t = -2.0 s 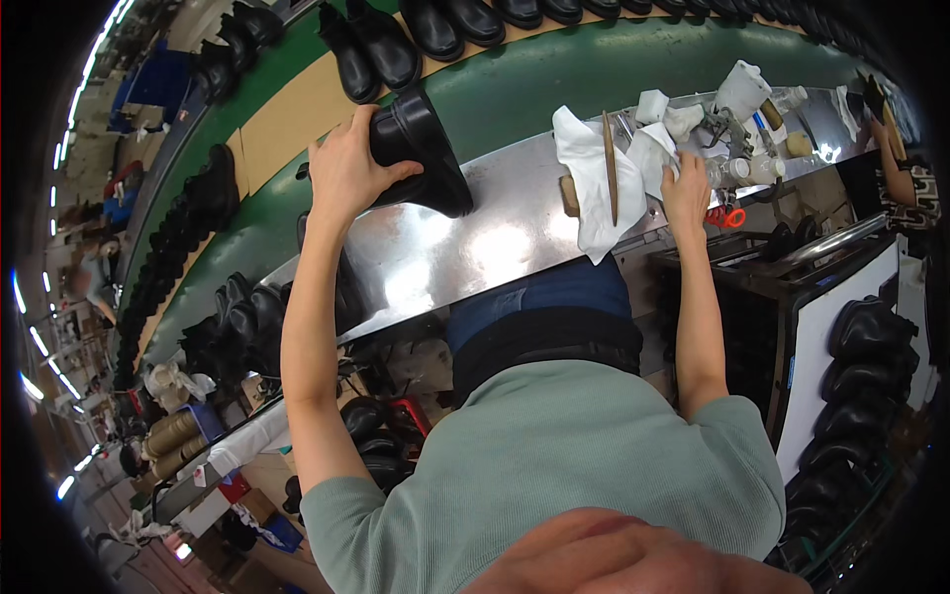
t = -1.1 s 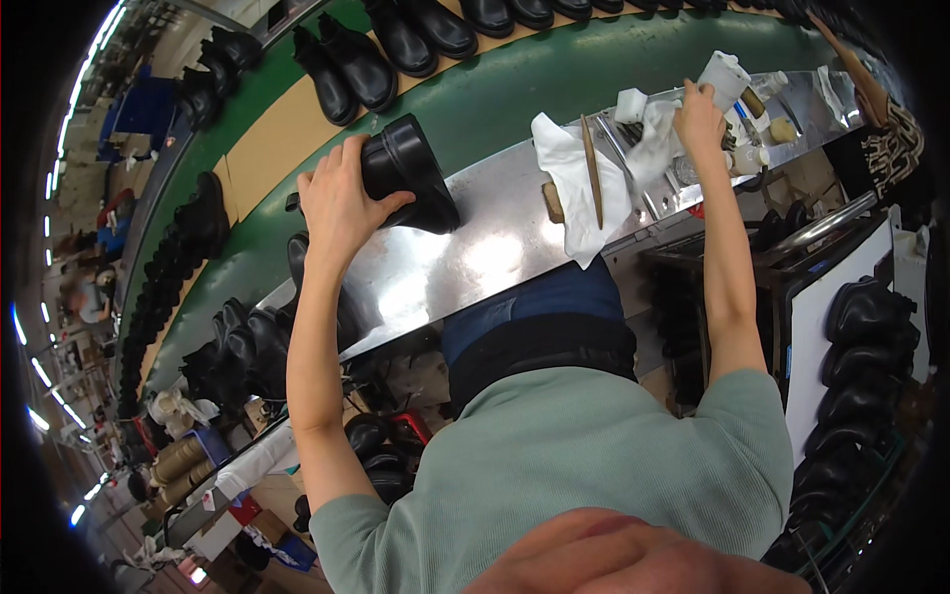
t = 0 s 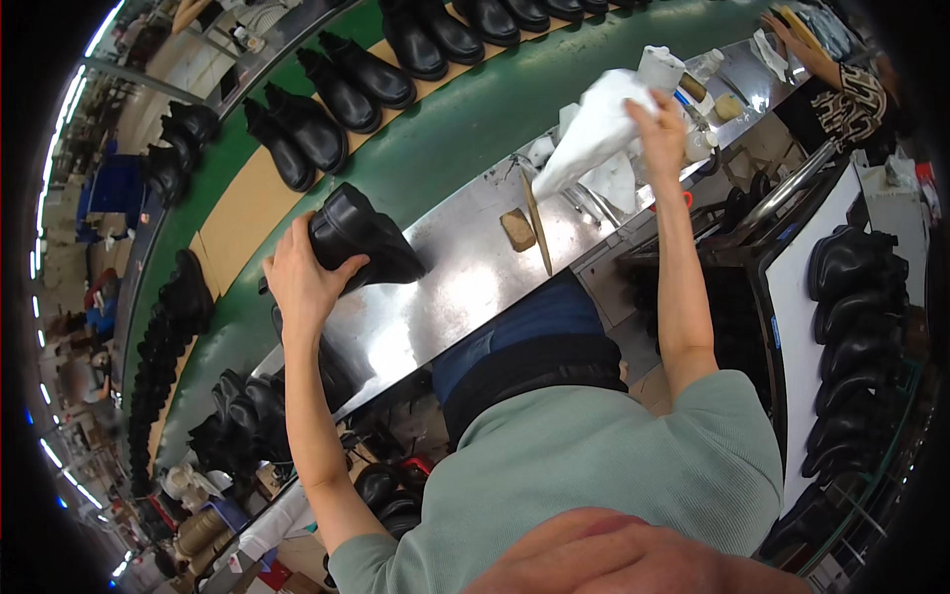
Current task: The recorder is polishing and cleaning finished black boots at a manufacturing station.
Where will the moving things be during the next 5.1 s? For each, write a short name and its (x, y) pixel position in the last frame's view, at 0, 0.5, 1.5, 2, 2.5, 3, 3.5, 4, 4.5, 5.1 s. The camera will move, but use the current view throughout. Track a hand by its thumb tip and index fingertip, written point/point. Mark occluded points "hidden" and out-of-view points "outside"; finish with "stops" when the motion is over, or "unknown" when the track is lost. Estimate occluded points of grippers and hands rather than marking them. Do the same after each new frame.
black ankle boot: (356, 242) (358, 228) (376, 217) (372, 215) (372, 223) (381, 272) (387, 289) (412, 310) stops
white wiping cloth: (597, 131) (737, 66) (749, 58) (763, 70) (718, 59) (719, 56) (757, 21) (411, 216) (439, 275) (393, 205)
small clear plastic bottle: (707, 65) (718, 55) (736, 40) (757, 53) (705, 81) (707, 80) (712, 72) stops
left hand: (359, 262)/(310, 216) (352, 250)/(304, 204) (372, 238)/(330, 186) (372, 237)/(328, 189) (374, 236)/(326, 200) (374, 269)/(333, 227) (387, 257)/(361, 226) (406, 286)/(380, 246) (399, 291)/(381, 256) (405, 293)/(384, 255)
right hand: (627, 103)/(635, 95) (761, 54)/(756, 55) (745, 61)/(738, 51) (754, 62)/(747, 58) (708, 66)/(721, 55) (710, 66)/(721, 54) (757, 36)/(763, 23) (456, 232)/(438, 234) (465, 267)/(452, 268) (434, 212)/(402, 209)

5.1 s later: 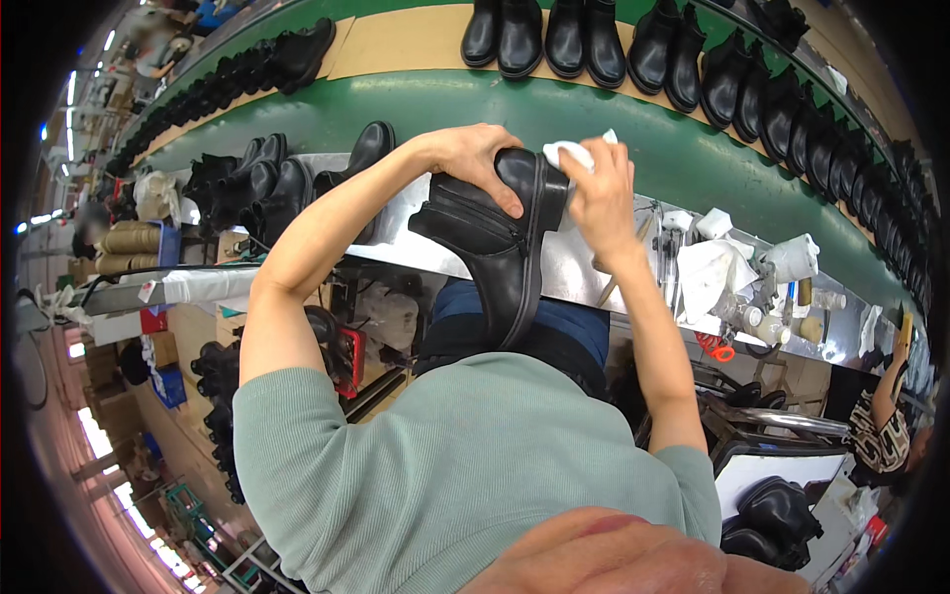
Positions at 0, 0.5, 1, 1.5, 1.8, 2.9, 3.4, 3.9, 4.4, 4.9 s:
black ankle boot: (493, 235) (487, 165) (484, 217) (483, 228) (481, 226) (520, 169) (530, 183) (515, 112) (478, 38) (519, 180)
white wiping cloth: (573, 151) (586, 180) (542, 197) (543, 171) (542, 168) (569, 150) (580, 176) (586, 149) (596, 169) (560, 170)
left hand: (512, 216)/(517, 174) (502, 158)/(494, 106) (497, 200)/(492, 162) (501, 217)/(489, 168) (494, 212)/(488, 166) (525, 193)/(524, 131) (528, 218)/(531, 150) (504, 132)/(506, 75) (472, 71)/(463, 10) (523, 212)/(521, 146)
right hand: (582, 184)/(565, 158) (587, 212)/(579, 184) (546, 227)/(533, 196) (543, 217)/(531, 181) (542, 218)/(530, 183) (575, 188)/(565, 144) (578, 219)/(571, 174) (590, 195)/(581, 142) (584, 214)/(586, 168) (570, 216)/(557, 171)

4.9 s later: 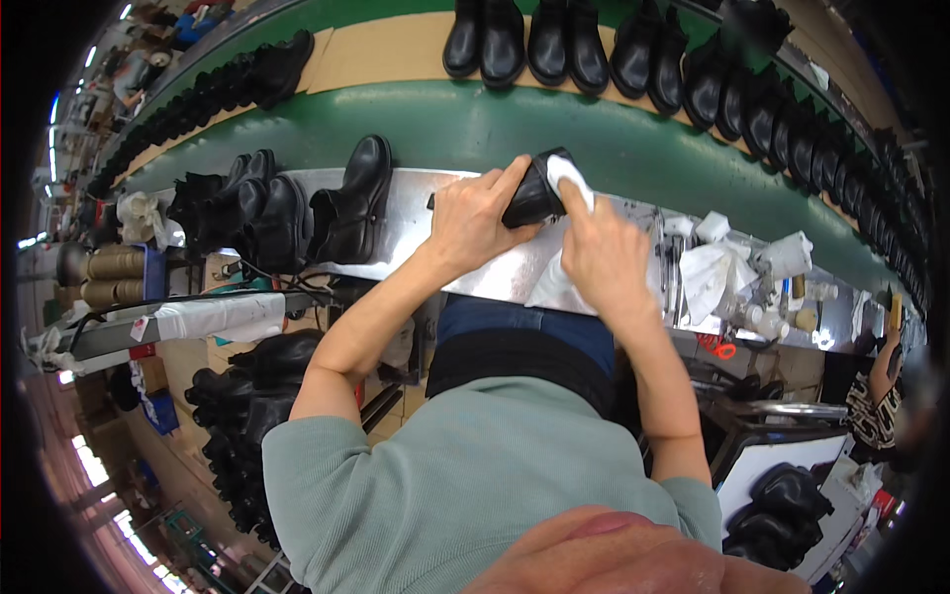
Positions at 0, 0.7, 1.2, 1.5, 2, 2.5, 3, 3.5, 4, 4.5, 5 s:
black ankle boot: (527, 193) (532, 214) (522, 241) (527, 264) (523, 274) (518, 249) (514, 175) (507, 128) (505, 121) (529, 137) (523, 235)
white wiping cloth: (568, 181) (567, 217) (582, 260) (579, 294) (577, 335) (577, 295) (573, 185) (563, 131) (547, 103) (591, 138) (593, 302)
left hand: (531, 225)/(529, 159) (529, 254)/(524, 186) (524, 289)/(537, 229) (524, 309)/(544, 275) (517, 318)/(535, 284) (509, 306)/(536, 237) (515, 195)/(522, 139) (503, 126)/(505, 101) (507, 104)/(481, 93) (532, 137)/(518, 107) (491, 270)/(523, 221)
right hand: (580, 227)/(566, 183) (574, 264)/(567, 222) (588, 311)/(581, 262) (592, 336)/(582, 295) (594, 360)/(577, 324) (588, 329)/(571, 293) (582, 215)/(564, 192) (577, 155)/(561, 141) (562, 127)/(546, 111) (596, 99)/(570, 74) (613, 266)/(591, 244)

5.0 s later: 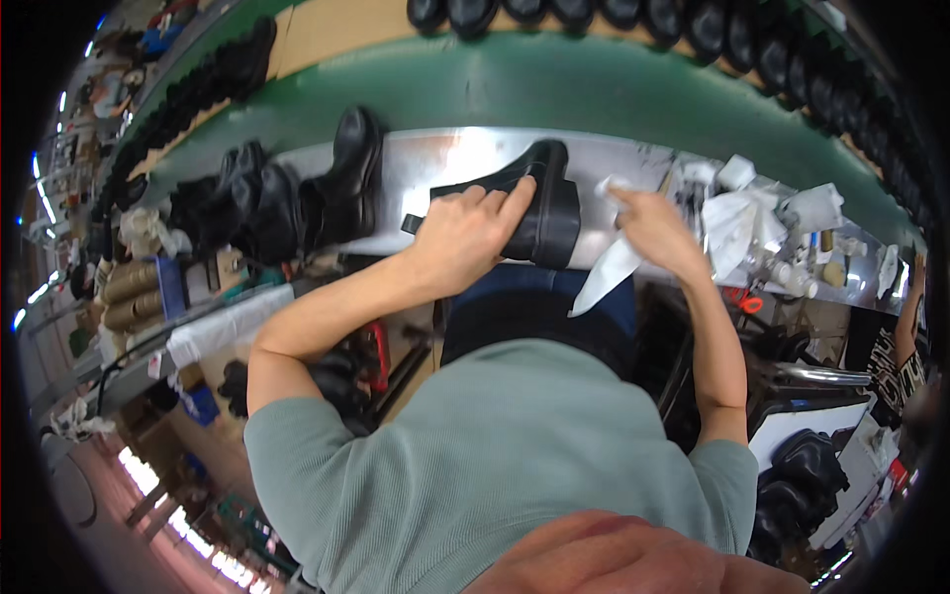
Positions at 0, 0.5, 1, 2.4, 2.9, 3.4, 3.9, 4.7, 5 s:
black ankle boot: (527, 200) (519, 241) (518, 238) (504, 107) (530, 107) (538, 106) (539, 105) (536, 103) (525, 142)
white wiping cloth: (610, 264) (584, 269) (575, 292) (608, 161) (585, 203) stops
spray gun with white cup: (803, 220) (803, 220) (803, 220) (803, 220) (803, 220) (803, 220) (808, 226) (859, 287) (786, 208)
left hand: (495, 241)/(525, 186) (508, 288)/(529, 257) (508, 285)/(525, 255) (501, 127)/(494, 73) (508, 128)/(503, 70) (510, 124)/(509, 60) (514, 125)/(507, 62) (552, 96)/(524, 53) (543, 119)/(507, 71)
right hand: (630, 226)/(605, 200) (594, 287)/(576, 278) (588, 303)/(572, 296) (607, 178)/(597, 149) (762, 227)/(774, 234) (762, 276)/(766, 279) (753, 258)/(753, 253) (784, 302)/(800, 278) (697, 239)/(694, 219)

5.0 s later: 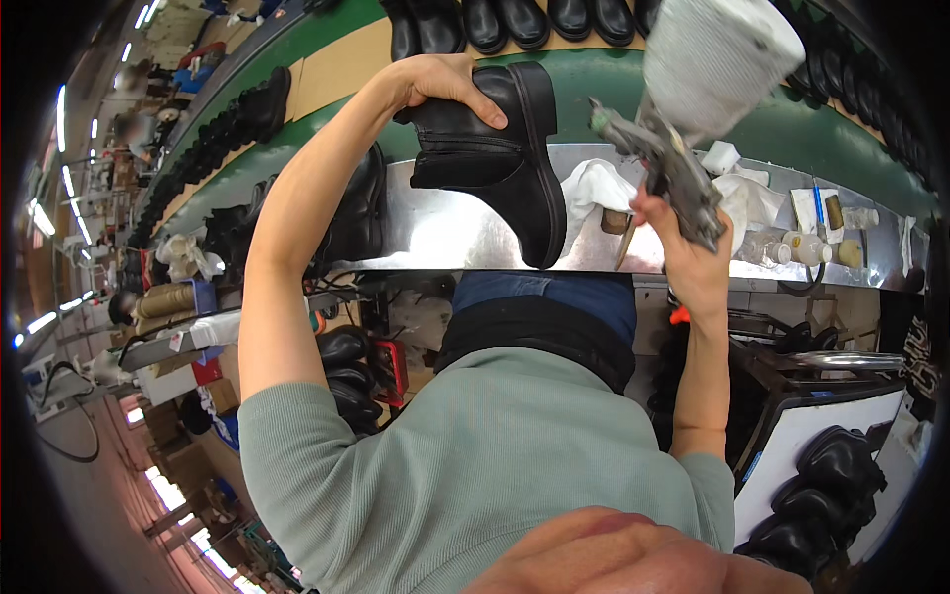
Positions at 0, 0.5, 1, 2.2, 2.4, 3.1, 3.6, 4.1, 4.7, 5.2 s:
black ankle boot: (493, 151) (464, 168) (448, 177) (436, 189) (433, 187) (427, 181) (416, 137) (427, 118) stops
spray gun with white cup: (686, 119) (592, 114) (544, 115) (526, 123) (504, 148) (526, 103) (504, 126) (501, 110) (491, 141) (492, 138)
left hand: (497, 125)/(475, 93) (459, 137)/(439, 101) (448, 147)/(438, 117) (433, 156)/(437, 140) (430, 154)/(434, 138) (427, 164)/(425, 130) (413, 148)/(411, 106) (410, 137)/(418, 93) (402, 134)/(407, 92) (405, 138)/(409, 97)
right hand: (648, 204)/(645, 187) (588, 203)/(592, 172) (560, 212)/(568, 164) (553, 210)/(560, 168) (558, 233)/(562, 191) (547, 194)/(558, 152) (539, 215)/(549, 165) (535, 205)/(543, 159) (533, 220)/(542, 172) (529, 220)/(538, 175)

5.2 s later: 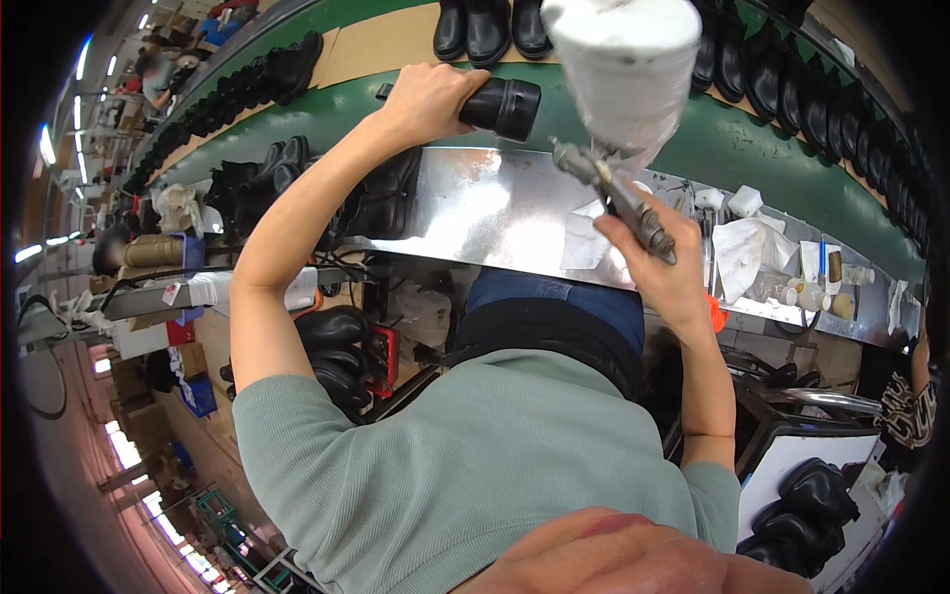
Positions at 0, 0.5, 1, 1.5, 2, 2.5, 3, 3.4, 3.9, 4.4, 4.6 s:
black ankle boot: (487, 107) (479, 148) (471, 185) (469, 187) (472, 185) (469, 184) (466, 190) (472, 171) (474, 160) (468, 155) (468, 150)
spray gun with white cup: (623, 141) (621, 170) (589, 204) (578, 187) (586, 205) (583, 191) (561, 218) (594, 201) (589, 185) (614, 160) (611, 157)
left hand: (466, 120)/(480, 80) (456, 165)/(482, 136) (452, 213)/(470, 185) (449, 217)/(468, 189) (449, 213)/(468, 188) (445, 216)/(466, 190) (446, 214)/(468, 188) (453, 187)/(476, 159) (453, 180)/(481, 150) (443, 167)/(472, 135) (444, 164)/(471, 131)
right hand: (602, 225)/(614, 185) (596, 254)/(608, 217) (574, 283)/(582, 248) (570, 260)/(578, 230) (578, 287)/(580, 248) (571, 261)/(579, 231) (564, 296)/(569, 260) (583, 289)/(589, 248) (583, 269)/(590, 234) (598, 252)/(607, 218) (597, 248)/(605, 213)

